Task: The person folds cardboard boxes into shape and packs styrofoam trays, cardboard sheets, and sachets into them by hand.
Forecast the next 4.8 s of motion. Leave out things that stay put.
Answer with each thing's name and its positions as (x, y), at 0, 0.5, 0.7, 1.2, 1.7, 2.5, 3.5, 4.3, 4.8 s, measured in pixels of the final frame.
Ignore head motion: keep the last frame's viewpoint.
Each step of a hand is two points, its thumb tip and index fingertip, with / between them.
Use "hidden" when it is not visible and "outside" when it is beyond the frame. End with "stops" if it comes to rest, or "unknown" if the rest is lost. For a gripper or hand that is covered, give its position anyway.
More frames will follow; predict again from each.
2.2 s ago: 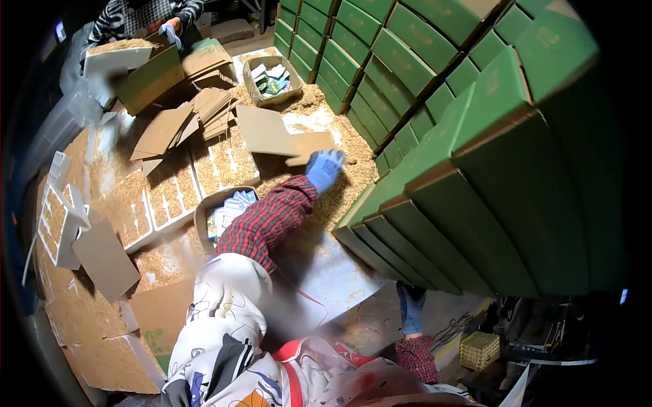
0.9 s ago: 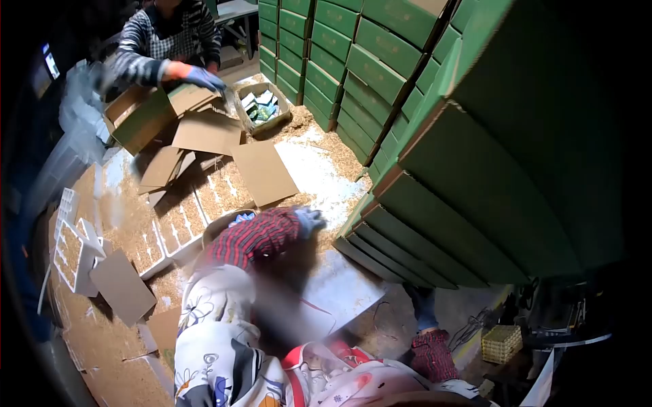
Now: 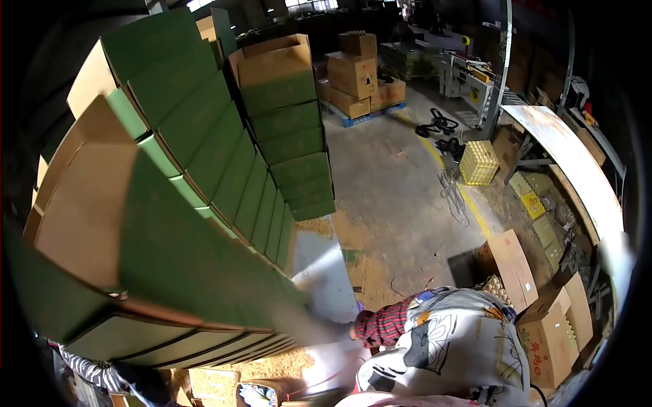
tall stack of green boxes: (168, 280) (119, 284) (110, 292) (129, 309) (154, 367) stops
right hand: (305, 321)/(302, 300) (252, 356)/(235, 332) (221, 344)/(211, 322) (219, 351)/(217, 329) (291, 381)/(288, 370) outside outside outside outside

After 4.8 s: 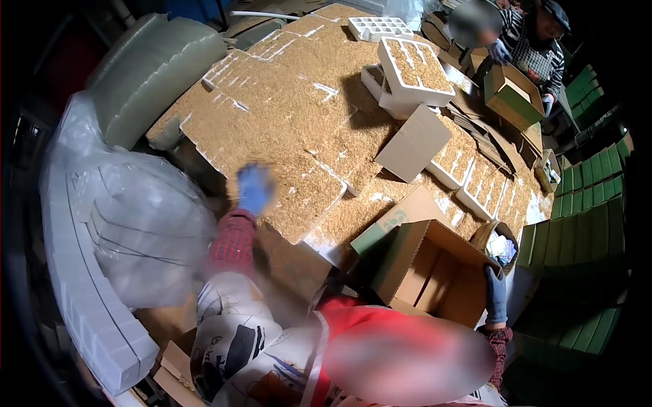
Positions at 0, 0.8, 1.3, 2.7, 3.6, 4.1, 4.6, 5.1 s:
green and brown cardboard box: (438, 275) (441, 282) (457, 305) (476, 290) (476, 290) (473, 286) (443, 275) (492, 317)
styrofoam tray of husks: (295, 198) (307, 207) (465, 282) (500, 289) hidden hidden hidden hidden
brown cardboard sheet: (414, 143) (414, 143) (414, 143) (414, 144) (466, 274) (450, 282) (447, 292) hidden
left hand: (273, 183)/(264, 166) (269, 219)/(283, 214) (434, 236)/(435, 238) (405, 149)/(383, 118) (446, 305)/(463, 301) (463, 304)/(473, 297) (400, 236)/(406, 228) (472, 300)/(478, 281)
right hand: (486, 267)/(485, 260) (490, 270)/(491, 263) (504, 266)/(497, 253) (513, 297)/(525, 284) (487, 293)/(490, 287) (449, 305)/(455, 295) (492, 298)/(488, 286) (504, 342)/(506, 331)

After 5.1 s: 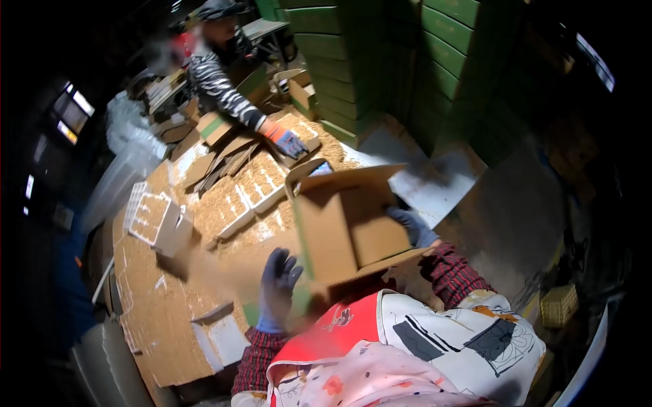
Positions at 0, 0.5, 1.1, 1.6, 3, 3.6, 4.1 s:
green and brown cardboard box: (348, 226) (411, 165) stops
green and brown cardboard box: (255, 285) (303, 270) (289, 264) (281, 261) (268, 265) (291, 274) (282, 271)
styrofoam tray of husks: (155, 220) (155, 220) (155, 220) (155, 220) (155, 220) (152, 218) (174, 251)
left hand: (281, 274)/(278, 254) (274, 302)/(244, 301) (240, 313)/(244, 306) (268, 306)/(275, 282) (223, 267)/(236, 256) (150, 235)/(165, 241) (164, 294)/(182, 282)
right hand: (388, 210)/(380, 203) (413, 200)/(413, 201) (346, 213)/(354, 195) (271, 207)/(286, 174) (302, 219)/(287, 190) (300, 227)/(300, 222) (290, 224)/(295, 222)

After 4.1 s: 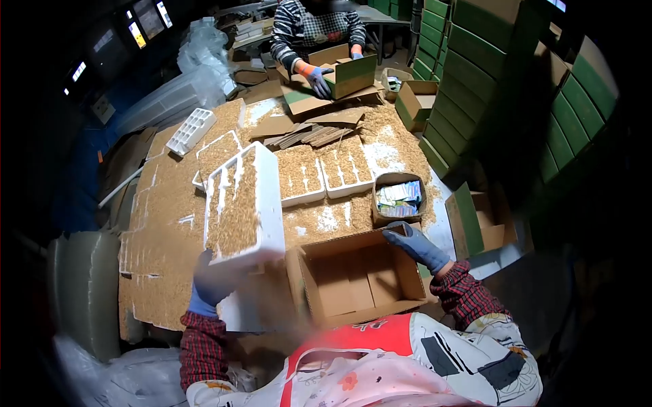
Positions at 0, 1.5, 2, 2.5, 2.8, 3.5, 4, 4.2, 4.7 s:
green and brown cardboard box: (359, 277) (356, 278) (367, 269) (367, 270) (363, 272) (347, 263) (343, 256) (343, 252) (346, 272)
styrofoam tray of husks: (242, 207) (356, 278) stops
small printed sachet: hidden hidden (391, 201) (403, 187) (397, 183) (332, 300) stops
bundle of cardboard sheets: (318, 136) (318, 136) (318, 136) (318, 136) (318, 136) (309, 136) (299, 130) (304, 125) (297, 195)
left hand: (209, 251)/(235, 244) (325, 300)/(324, 298) (324, 274)/(308, 249) (320, 279)/(308, 258) (306, 279)/(287, 262) (307, 279)/(292, 264) (308, 282)/(293, 267) (308, 276)/(292, 264) (285, 286)/(276, 273)
right hand: (386, 233)/(386, 231) (399, 198)/(395, 192) (412, 196)/(406, 184) (411, 181)/(412, 177) (413, 185)/(411, 176) (327, 150)/(320, 147) (310, 129)/(304, 122) (313, 127)/(306, 123) (321, 187)/(301, 177)

